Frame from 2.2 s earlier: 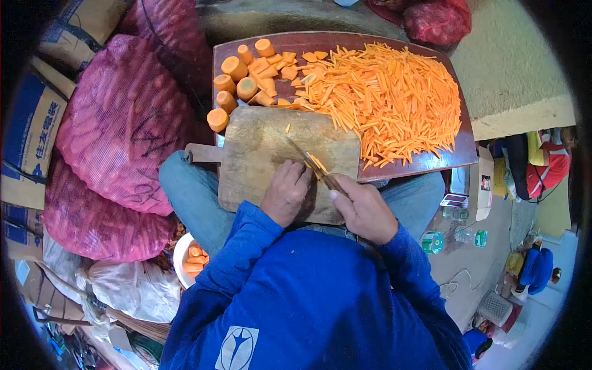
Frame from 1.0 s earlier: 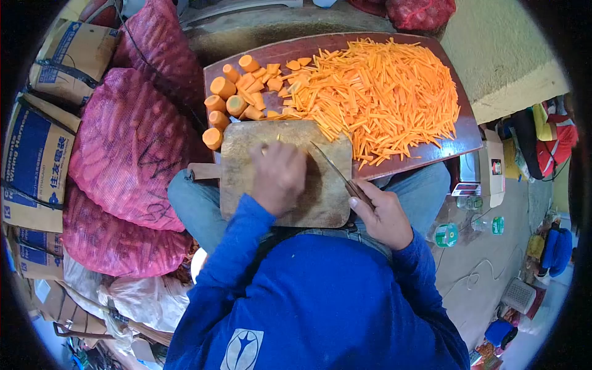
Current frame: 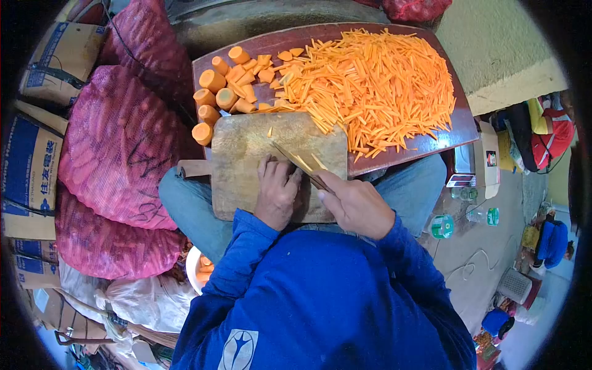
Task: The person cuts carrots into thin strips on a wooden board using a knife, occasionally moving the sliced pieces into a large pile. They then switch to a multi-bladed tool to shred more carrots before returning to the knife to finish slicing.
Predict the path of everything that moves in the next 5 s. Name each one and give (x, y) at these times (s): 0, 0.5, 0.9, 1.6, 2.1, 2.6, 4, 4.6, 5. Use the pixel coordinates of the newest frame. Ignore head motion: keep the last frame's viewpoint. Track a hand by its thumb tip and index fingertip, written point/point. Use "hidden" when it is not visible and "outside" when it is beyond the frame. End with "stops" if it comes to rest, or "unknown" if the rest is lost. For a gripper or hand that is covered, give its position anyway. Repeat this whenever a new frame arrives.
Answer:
kitchen knife with wooden handle: (303, 167) (301, 170) (297, 168) (296, 170) (294, 170) (306, 184) (332, 143) (334, 141) (329, 143)
small carrot slice: hidden hidden hidden hidden hidden hidden hidden (277, 98) (288, 154)
left hand: (299, 186)/(302, 168) (296, 184)/(298, 166) (295, 185)/(298, 170) (294, 182)/(293, 170) (293, 184)/(292, 173) (273, 167)/(270, 165) (277, 106)/(278, 100) (280, 107)/(271, 104) (292, 156)/(286, 154)
right hand: (322, 196)/(321, 178) (322, 200)/(321, 179) (321, 200)/(317, 178) (320, 197)/(316, 178) (315, 196)/(313, 179) (327, 204)/(321, 187) (344, 169)/(339, 156) (345, 167)/(344, 159) (341, 168)/(338, 155)

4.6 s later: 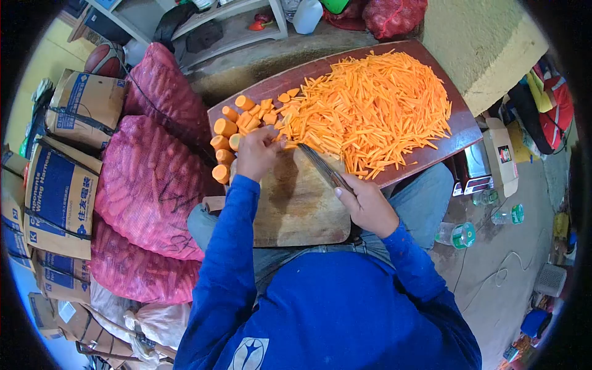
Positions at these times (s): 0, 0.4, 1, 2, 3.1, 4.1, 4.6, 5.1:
kitchen knife with wooden handle: (326, 169) (322, 171) (323, 161) (328, 162) (305, 195) (299, 194) (312, 202) (317, 212)
small carrot slice: (278, 138) (292, 185) (300, 186) (303, 191) (303, 190) (302, 189) (307, 192) (309, 188)
left hand: (282, 145)/(274, 143) (296, 187)/(291, 186) (302, 194)/(300, 185) (304, 201)/(304, 194) (301, 205)/(299, 194) (298, 201)/(296, 195) (290, 191)/(282, 174) (320, 199)/(309, 166)
right hand: (338, 190)/(337, 184) (334, 191)/(332, 181) (336, 181)/(335, 170) (339, 182)/(339, 174) (322, 220)/(321, 203) (318, 217)/(317, 200) (333, 231)/(325, 207) (336, 230)/(323, 211)

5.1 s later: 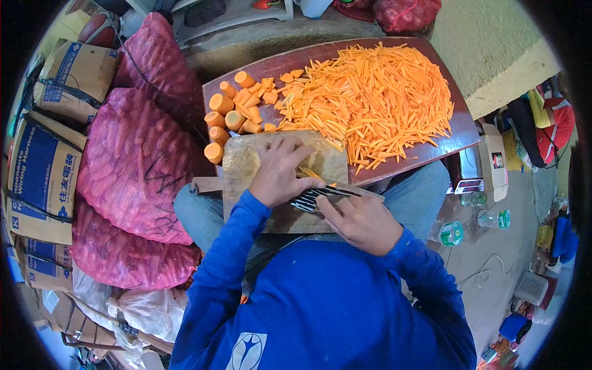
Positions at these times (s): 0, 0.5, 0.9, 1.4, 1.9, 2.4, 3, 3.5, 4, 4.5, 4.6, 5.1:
kitchen knife with wooden handle: (319, 199) (315, 199) (305, 190) (328, 160) (328, 157) (329, 159) (322, 172) (308, 181) (296, 184) (290, 185) (290, 186) (292, 173)
small carrot slice: hidden hidden hidden hidden hidden (276, 102) (296, 175) (290, 174) (292, 174) (290, 174) (290, 175) hidden
left hand: (321, 185)/(312, 150) (303, 164)/(301, 145) (273, 160)/(267, 150) (280, 124)/(277, 116) (289, 105)/(287, 100) (280, 107)/(283, 96) (292, 185)/(290, 173) (290, 188)/(289, 181) (288, 189)/(290, 178) (286, 190)/(286, 178) (286, 191)/(286, 179) (285, 187)/(283, 182)
right hand: (337, 219)/(325, 198) (337, 223)/(328, 202) (329, 211)/(325, 195) (341, 182)/(340, 169) (340, 180)/(341, 171) (340, 181)/(339, 171) (337, 194)/(330, 180) (323, 205)/(321, 191) (311, 211)/(312, 191) (307, 213)/(308, 191) (305, 213)/(307, 193) (308, 198)/(310, 185)

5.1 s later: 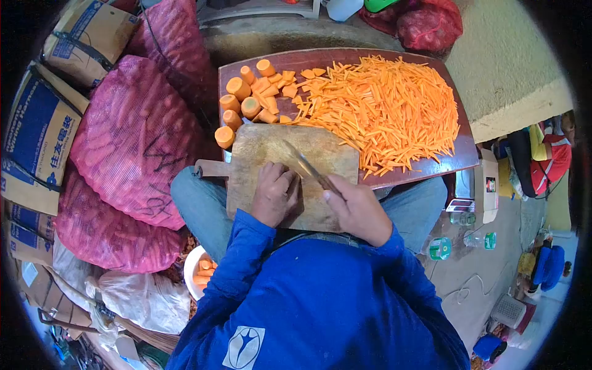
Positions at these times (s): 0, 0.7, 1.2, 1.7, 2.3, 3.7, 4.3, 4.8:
kitchen knife with wooden handle: (310, 168) (344, 149) (327, 152) (330, 156) (331, 156) (321, 182) (310, 176) (306, 172)
carrot slice: hidden hidden hidden (297, 104) (306, 92) (309, 171) stops
left hand: (296, 182)/(295, 176) (293, 176)/(289, 175) (310, 83)/(316, 75) (294, 104)/(303, 99) (305, 92)/(306, 88) (301, 193)/(306, 174) (298, 188)/(303, 171) (297, 189)/(301, 172)
right hand: (324, 195)/(326, 182) (350, 173)/(352, 159) (339, 184)/(343, 169) (338, 188)/(346, 178) (339, 188)/(345, 176) (337, 215)/(338, 198) (327, 206)/(329, 188) (320, 201)/(324, 186)

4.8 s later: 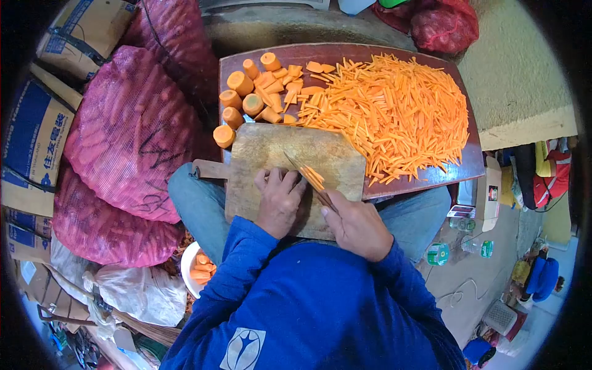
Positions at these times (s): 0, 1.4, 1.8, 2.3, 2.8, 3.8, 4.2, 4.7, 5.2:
kitchen knife with wooden handle: (310, 180) (324, 202) (317, 210) (361, 147) (344, 181) (345, 182) (349, 180) (339, 188) (330, 187)
long carrot slab: hidden hidden hidden hidden hidden (299, 102) (319, 173) stops
left hand: (300, 196)/(305, 179) (312, 195)/(315, 154) (319, 171)/(315, 144) (292, 155)/(287, 142) (316, 103)/(324, 92) (308, 106)/(312, 97) (301, 183)/(310, 173) (306, 189)/(316, 172) (308, 194)/(314, 177)
right hand: (324, 213)/(328, 195) (330, 233)/(338, 218) (327, 241)/(334, 225) (369, 175)/(370, 162) (357, 207)/(355, 195) (355, 213)/(354, 202) (362, 210)/(360, 196) (353, 218)/(350, 203) (343, 226)/(345, 201)

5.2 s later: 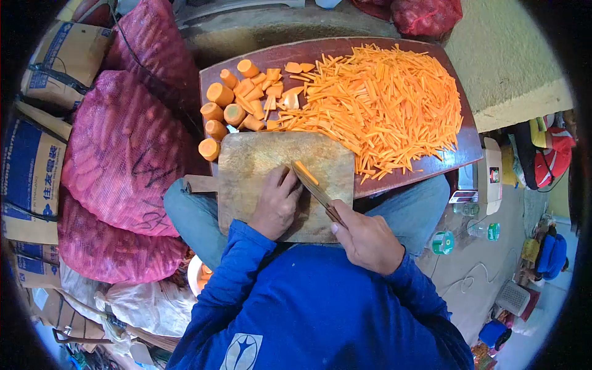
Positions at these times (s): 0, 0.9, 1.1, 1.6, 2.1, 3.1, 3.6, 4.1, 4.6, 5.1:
kitchen knife with wooden handle: (316, 191) (306, 186) (296, 176) (304, 186) (304, 187) (302, 185) (305, 186) (336, 160) (317, 171) (315, 174)
long carrot slab: (306, 173) (306, 176) (298, 169) (302, 174) (302, 175) (301, 172) (291, 178) hidden hidden hidden
left hand: (297, 199)/(301, 181) (296, 200)/(301, 182) (296, 200)/(302, 182) (296, 198)/(300, 181) (298, 196)/(299, 181) (296, 195)/(296, 180) (266, 180)/(264, 175) (268, 178)/(264, 173) (275, 181)/(270, 173) (277, 181)/(274, 175)
right hand: (333, 230)/(333, 203) (325, 221)/(325, 196) (314, 209)/(314, 189) (325, 219)/(323, 195) (321, 217)/(321, 194) (318, 212)/(317, 193) (327, 212)/(323, 189) (345, 182)/(346, 171) (327, 197)/(333, 188) (329, 200)/(334, 187)

